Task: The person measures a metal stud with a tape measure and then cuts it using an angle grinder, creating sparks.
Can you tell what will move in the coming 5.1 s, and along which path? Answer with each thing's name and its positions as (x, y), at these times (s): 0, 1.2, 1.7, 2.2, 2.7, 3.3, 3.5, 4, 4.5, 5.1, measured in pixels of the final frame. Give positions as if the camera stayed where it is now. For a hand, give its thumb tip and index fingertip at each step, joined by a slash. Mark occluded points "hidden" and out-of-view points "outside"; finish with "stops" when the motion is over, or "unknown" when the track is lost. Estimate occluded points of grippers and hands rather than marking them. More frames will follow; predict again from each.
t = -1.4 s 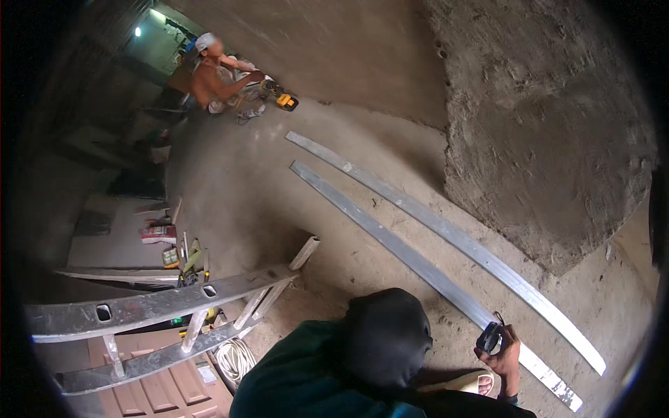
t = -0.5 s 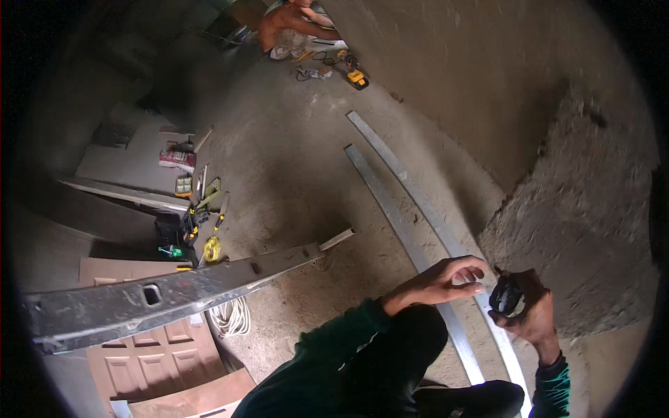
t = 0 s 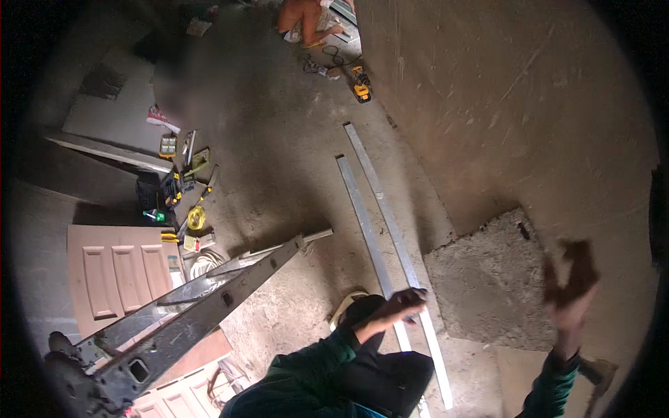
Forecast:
black tape measure: (414, 304) (249, 187) (251, 49) (260, 50) (294, 116) stops
blue angle grinder with orange disc: (323, 71) (323, 71) (323, 71) (323, 71) (323, 71) (326, 76) (334, 81) (318, 55) (297, 39) (299, 121)
long silver metal stud: (378, 261) (378, 261) (378, 261) (378, 261) (378, 261) (361, 218) (365, 231) (330, 138) (326, 129) (326, 132)
left hand: (422, 303)/(426, 295) (248, 177)/(252, 179) (255, 42)/(259, 49) (265, 50)/(268, 54) (291, 117)/(301, 117) (319, 84)/(328, 72) (325, 84)/(334, 76) (310, 60)/(313, 52) (291, 49)/(297, 43) (308, 88)/(316, 89)
right hand: (545, 270)/(560, 239) (468, 152)/(479, 157) (312, 51)/(316, 54) (254, 125)/(259, 127) (291, 190)/(296, 192) (354, 214)/(365, 205) (360, 220)/(367, 211) (326, 133)/(335, 128) (294, 75)/(308, 72) (289, 122)/(298, 126)

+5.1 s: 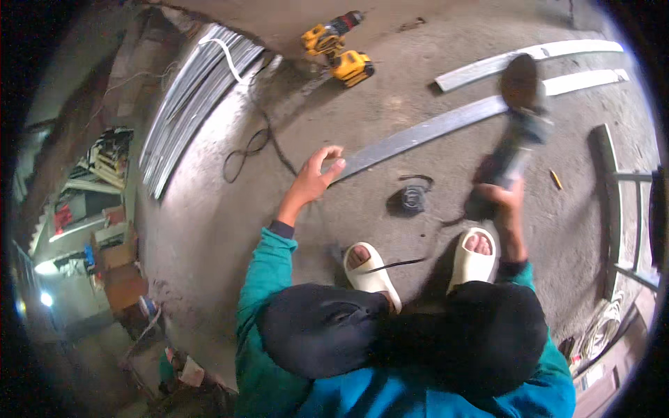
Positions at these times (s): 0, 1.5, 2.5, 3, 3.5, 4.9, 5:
blue angle grinder with orange disc: (515, 141) (368, 159) (354, 178) (353, 186) (343, 179) (314, 158) (333, 156)
left hand: (341, 168)/(342, 151) (386, 162)/(388, 158) (341, 186)/(364, 164) (342, 182)/(365, 171) (347, 183)/(354, 161) (338, 164)/(341, 142) (358, 165)/(356, 143)
right hand: (488, 189)/(488, 166) (372, 206)/(385, 177) (368, 233)/(355, 211) (368, 238)/(360, 211) (387, 247)/(385, 234) (384, 202)/(377, 200) (369, 213)/(366, 198)

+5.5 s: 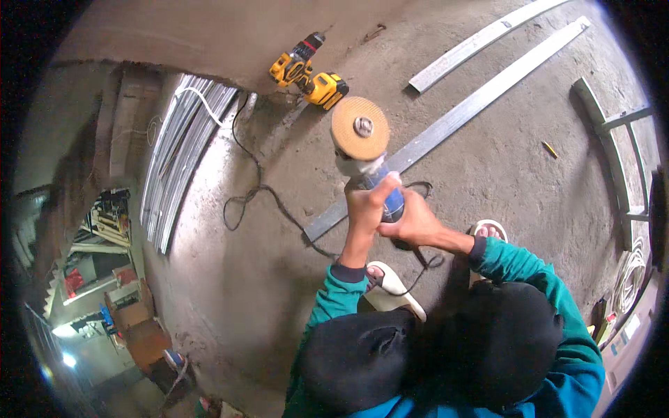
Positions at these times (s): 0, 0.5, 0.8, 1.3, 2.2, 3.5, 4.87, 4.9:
black tape measure: hidden hidden hidden hidden hidden (411, 211) (566, 220) (566, 220)
blue angle grinder with orange disc: (373, 175) (398, 187) (403, 185) (434, 191) (400, 182) (496, 156) (502, 149) (505, 147)
black power cord: (263, 188) (263, 188) (263, 188) (263, 188) (263, 188) (263, 188) (270, 214) (271, 211)
left hand: (386, 179)/(384, 180) (420, 215)/(380, 192) (424, 221)/(383, 190) (444, 248)/(391, 204) (371, 215)/(407, 185) (410, 224)/(405, 195) (316, 258)/(317, 265) (316, 256)/(316, 262)
right hand: (379, 230)/(379, 206) (418, 268)/(389, 257) (422, 270)/(395, 256) (444, 291)/(424, 279) (392, 230)/(396, 196) (479, 172)/(489, 175) (487, 163)/(494, 168) (488, 160)/(495, 164)

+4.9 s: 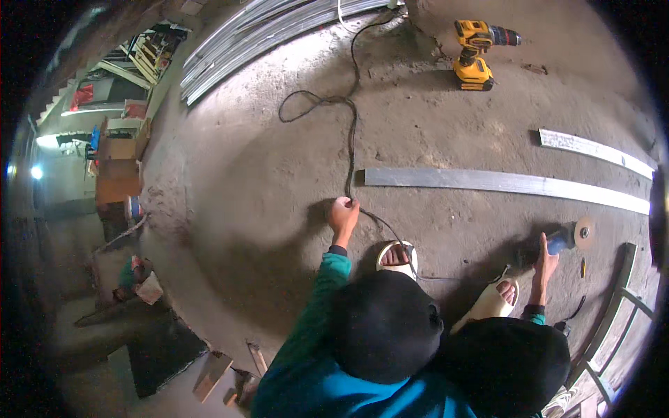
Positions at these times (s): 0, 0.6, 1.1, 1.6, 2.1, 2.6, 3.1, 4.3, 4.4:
blue angle grinder with orange disc: (562, 239) (525, 233) (507, 235) (506, 236) (508, 238) (510, 237) (498, 239) stops
long silver metal stud: (517, 183) (517, 183) (517, 183) (471, 155) (486, 172) (493, 179) (516, 182) stops
black power cord: (352, 131) (337, 138) (335, 125) (335, 125) (335, 125) (335, 125) (339, 127) (331, 130) (329, 132)
left hand: (358, 198)/(352, 202) (275, 219)/(272, 216) (440, 196)/(437, 165) (437, 162)/(439, 137) (394, 177)/(397, 154) (400, 174)/(400, 156) (328, 158)/(322, 153) (306, 172)/(304, 163) (315, 171)/(310, 159)
right hand: (545, 237)/(546, 244) (495, 231)/(501, 235) (486, 236)/(498, 241) (491, 238)/(497, 239) (492, 242)/(500, 243) (491, 243)/(499, 244) (503, 255)/(516, 248) (394, 204)/(393, 200) (471, 188)/(468, 182)

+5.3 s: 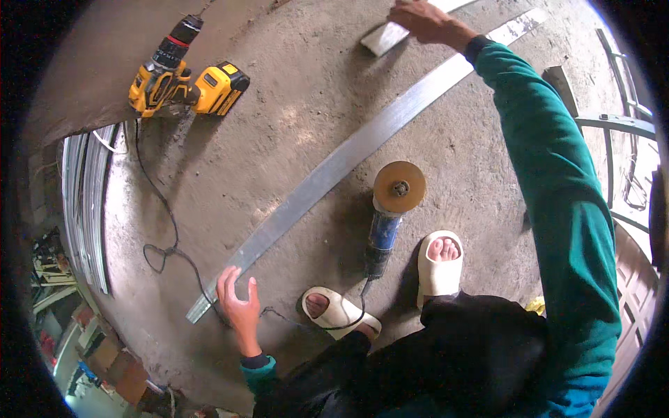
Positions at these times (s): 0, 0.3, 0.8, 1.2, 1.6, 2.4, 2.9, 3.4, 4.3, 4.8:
blue angle grinder with orange disc: (387, 223) (387, 223) (384, 218) (391, 224) (402, 246) (427, 232) (430, 229) (424, 232) (423, 231) (418, 236)
long silver metal stud: (366, 140) (366, 140) (366, 140) (366, 140) (366, 140) (371, 133) (379, 126) (374, 128) (370, 130) (387, 119)
silver metal stud with writing: (434, 10) (457, 11) stops
left hand: (251, 282)/(238, 272) (321, 276)/(314, 265) (385, 254)/(364, 225) (386, 251)/(365, 223) (409, 278)/(387, 247) (329, 189)/(318, 161) (308, 207)/(298, 180) (295, 219)/(283, 195) (281, 231)/(273, 205) (289, 235)/(273, 210)
right hand: (406, 29)/(390, 21) (485, 91)/(482, 85) (381, 224)/(388, 211) (377, 228)/(378, 218) (401, 252)/(384, 237) (426, 239)/(410, 224) (426, 235)/(412, 221) (418, 242)/(405, 224) (417, 239)/(404, 225) (414, 242)/(400, 236)

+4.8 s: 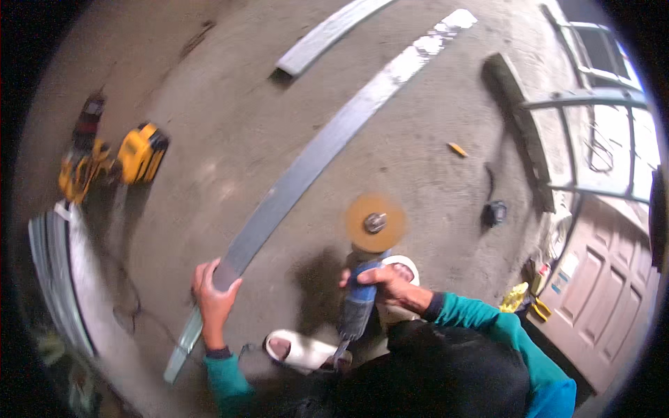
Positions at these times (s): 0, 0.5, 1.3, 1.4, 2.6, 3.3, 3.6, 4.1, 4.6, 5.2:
blue angle grinder with orange disc: (365, 272) (373, 279) (377, 296) (373, 296) (350, 215) (356, 226) (370, 226) (346, 211) (351, 201) (352, 204)
long silver metal stud: (324, 146) (262, 226) (281, 204) (278, 202) (244, 254) (244, 254) (244, 254) (244, 254) (251, 240) (247, 243)
left hand: (240, 282)/(220, 259) (213, 316)/(188, 297) (262, 252)/(245, 232) (262, 248)/(242, 226) (393, 284)/(346, 245) (385, 300)/(353, 253) (393, 295)/(360, 250) (283, 249)/(255, 241) (256, 248)/(231, 239) (157, 163)/(123, 168)
right hand: (362, 277)/(348, 271) (375, 282)/(358, 264) (371, 306)/(361, 275) (368, 307)/(357, 275) (329, 258)/(333, 223) (342, 251)/(345, 236) (354, 246)/(356, 232) (347, 238)/(352, 216) (351, 227)/(356, 206) (356, 233)/(357, 208)

